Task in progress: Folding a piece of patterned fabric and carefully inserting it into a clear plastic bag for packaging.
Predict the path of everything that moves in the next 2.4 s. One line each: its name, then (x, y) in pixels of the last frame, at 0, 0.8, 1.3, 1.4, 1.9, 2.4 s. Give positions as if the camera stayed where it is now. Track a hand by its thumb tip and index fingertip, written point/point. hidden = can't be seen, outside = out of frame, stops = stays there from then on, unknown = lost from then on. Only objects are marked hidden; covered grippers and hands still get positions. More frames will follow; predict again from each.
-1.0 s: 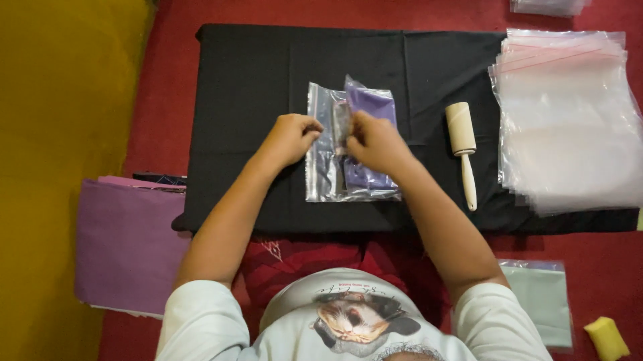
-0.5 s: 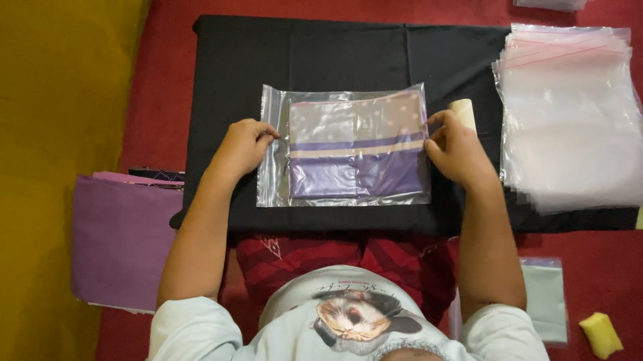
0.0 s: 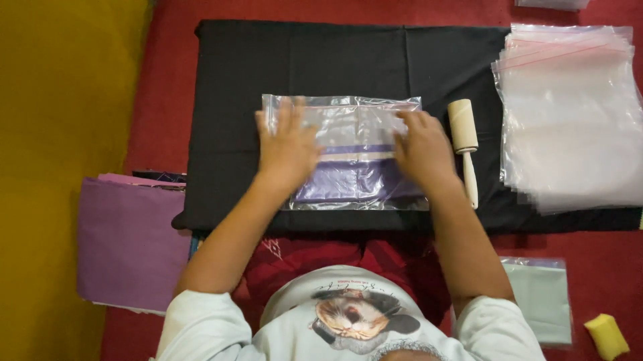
left hand: (316, 149)/(313, 132) (350, 160)/(342, 129) (361, 151)/(354, 117) (362, 151)/(354, 117) (337, 160)/(329, 124) (328, 156)/(321, 121)
right hand: (397, 140)/(397, 118) (365, 155)/(380, 122) (362, 150)/(367, 121) (362, 150)/(371, 119) (365, 149)/(383, 115) (365, 148)/(382, 115)

